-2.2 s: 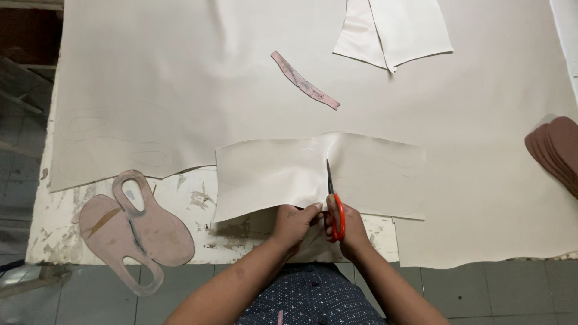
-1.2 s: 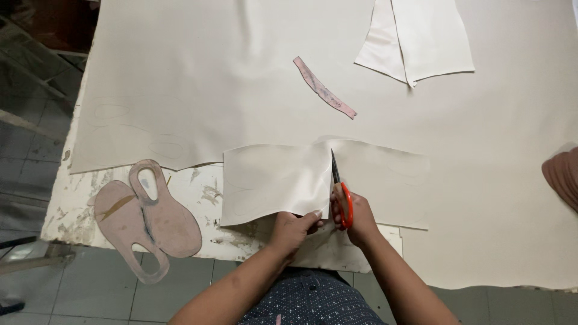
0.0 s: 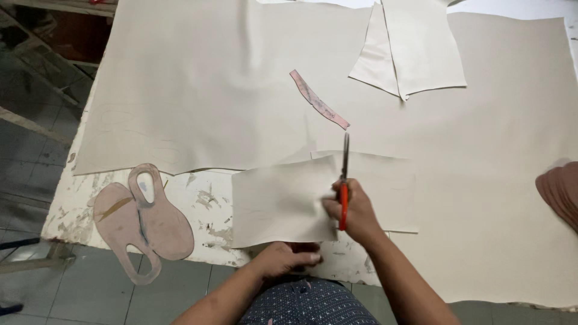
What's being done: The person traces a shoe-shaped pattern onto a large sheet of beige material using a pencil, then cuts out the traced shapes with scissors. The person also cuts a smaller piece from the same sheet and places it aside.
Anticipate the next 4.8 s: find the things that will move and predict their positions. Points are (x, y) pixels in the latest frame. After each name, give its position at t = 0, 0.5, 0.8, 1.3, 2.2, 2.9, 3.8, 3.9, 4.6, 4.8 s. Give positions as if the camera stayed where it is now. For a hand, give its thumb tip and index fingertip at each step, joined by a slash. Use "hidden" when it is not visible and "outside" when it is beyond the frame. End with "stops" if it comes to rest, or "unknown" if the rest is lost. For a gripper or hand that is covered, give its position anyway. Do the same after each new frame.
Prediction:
orange-handled scissors: (344, 187) (423, 190) (420, 188) (455, 168) (292, 151) (292, 151) hidden hidden hidden hidden
pair of pink sole patterns: (143, 223) (143, 223) (143, 223) (143, 223) (136, 221) outside outside outside outside outside
beige rectangular cut piece: (283, 202) (365, 190) (363, 193) (398, 178) (398, 178) hidden hidden hidden hidden hidden
beige rectangular cut piece: (384, 191) (384, 191) (364, 196) (357, 181) (357, 181) hidden hidden hidden hidden hidden
left hand: (315, 257)/(317, 255) (320, 197)/(307, 192) (330, 201)/(321, 190) (328, 195)/(320, 178) (106, 271)/(113, 261) outside outside outside outside outside
right hand: (328, 202)/(337, 191) (410, 201)/(432, 192) (402, 195)/(422, 190) (444, 178)/(464, 169) (224, 188)/(220, 177) (164, 192)/(158, 186) outside outside outside outside

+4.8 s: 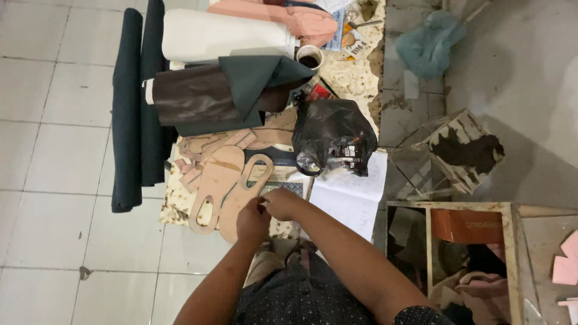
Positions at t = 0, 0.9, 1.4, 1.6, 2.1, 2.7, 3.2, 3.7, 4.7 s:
red-handled scissors: hidden hidden hidden hidden hidden hidden (392, 10) (394, 9) (420, 42)
wooden drawer: hidden hidden hidden hidden hidden (395, 14) (406, 8) stops
left hand: (267, 208)/(266, 196) (462, 265)/(463, 255) (519, 306)/(516, 294) (477, 252)/(470, 240) (410, 172)/(401, 160) (373, 104)/(365, 92) (370, 99)/(359, 88) (403, 55)/(398, 47) (425, 36)/(417, 40)
right hand: (265, 206)/(260, 202) outside/(577, 324) outside (565, 309)/(562, 307) (451, 144)/(447, 139) (381, 43)/(388, 32) (409, 55)/(414, 52) (395, 25)/(390, 15) (424, 58)/(415, 60)

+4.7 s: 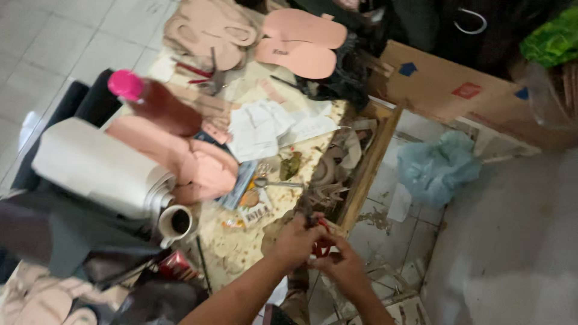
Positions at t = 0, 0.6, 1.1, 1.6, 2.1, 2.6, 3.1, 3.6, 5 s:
red-handled scissors: (319, 235) (129, 318) outside outside outside outside outside outside outside
wooden drawer: (354, 167) (331, 162) hidden hidden hidden hidden hidden hidden hidden
left hand: (327, 229)/(326, 223) (129, 301)/(142, 278) outside outside outside outside outside outside outside
right hand: (332, 246)/(328, 237) (318, 175)/(319, 185) (278, 173)/(284, 177) outside outside outside outside outside outside

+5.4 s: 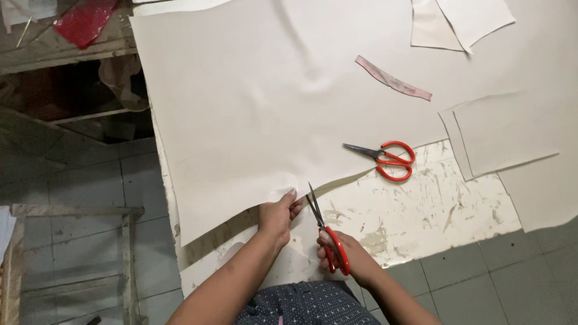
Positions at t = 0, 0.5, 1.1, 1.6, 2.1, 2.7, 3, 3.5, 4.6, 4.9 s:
red-handled scissors: (327, 237) (319, 229) (321, 230) (312, 207) (308, 195) (308, 180) (303, 172) (309, 157) (287, 124) (288, 121)
left hand: (294, 190)/(295, 192) (294, 195)/(297, 196) (293, 196)/(297, 198) (293, 195)/(297, 202) (291, 196)/(294, 196) (289, 196)/(291, 194) (290, 197)/(291, 193) (288, 199)/(290, 198) (290, 201)/(292, 201) (293, 202)/(294, 202)
right hand: (323, 233)/(318, 245) (313, 227)/(312, 237) (313, 229)/(318, 242) (307, 204)/(305, 216) (303, 188)/(303, 204) (302, 175)/(302, 189) (297, 169)/(301, 184) (308, 148)/(304, 170) (289, 128)/(299, 134) (289, 126)/(299, 127)

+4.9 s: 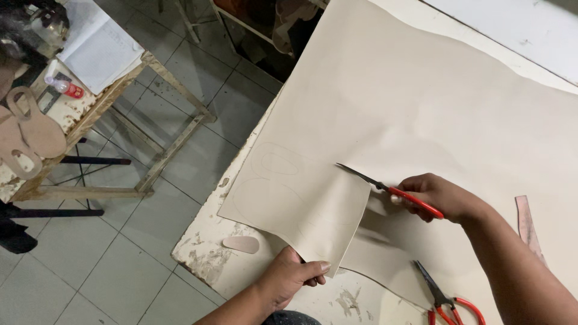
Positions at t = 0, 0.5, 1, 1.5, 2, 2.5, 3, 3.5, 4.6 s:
red-handled scissors: (391, 190) (383, 177) (371, 168) (358, 162) (345, 158) (332, 151) (308, 145) (381, 227) (360, 225)
beige cut piece with traced outlines: (296, 204) (300, 203) (302, 202) (305, 203) (307, 202) (308, 199) (303, 201) (294, 195) outside
left hand: (326, 265)/(326, 264) (326, 266)/(327, 267) (329, 266)/(329, 267) (330, 266)/(331, 265) (332, 266)/(334, 262) (333, 266)/(336, 257) (332, 264)/(335, 256) (320, 241)/(322, 223) outside/(487, 302)
right hand: (388, 198)/(395, 204) (381, 182)/(384, 189) (367, 177)/(375, 180) (354, 165)/(363, 173) (343, 160)/(350, 167) (332, 154)/(338, 161) (307, 147)/(315, 151) (376, 229)/(391, 239) outside

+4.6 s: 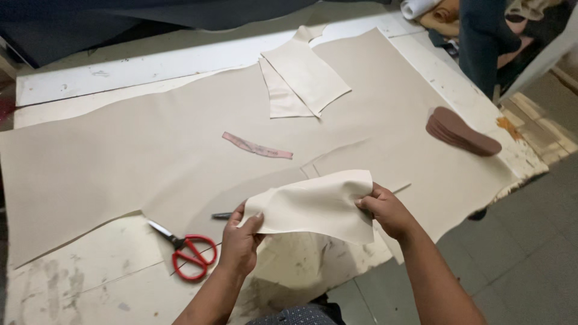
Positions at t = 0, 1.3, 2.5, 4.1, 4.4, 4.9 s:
beige rectangular cut piece: (354, 161) (360, 181) outside hidden hidden hidden
beige rectangular cut piece: (310, 172) (354, 187) outside hidden hidden hidden
beige cut piece with traced outlines: (312, 207) (359, 175) outside hidden hidden hidden
left hand: (259, 212)/(254, 199) (334, 192)/(328, 180) outside outside (148, 316)/(144, 299) (199, 287)/(187, 264)
right hand: (359, 200)/(351, 184) (375, 180)/(385, 168) (113, 274)/(126, 247) (188, 270)/(193, 253) (243, 200)/(249, 186) (270, 169)/(274, 162)

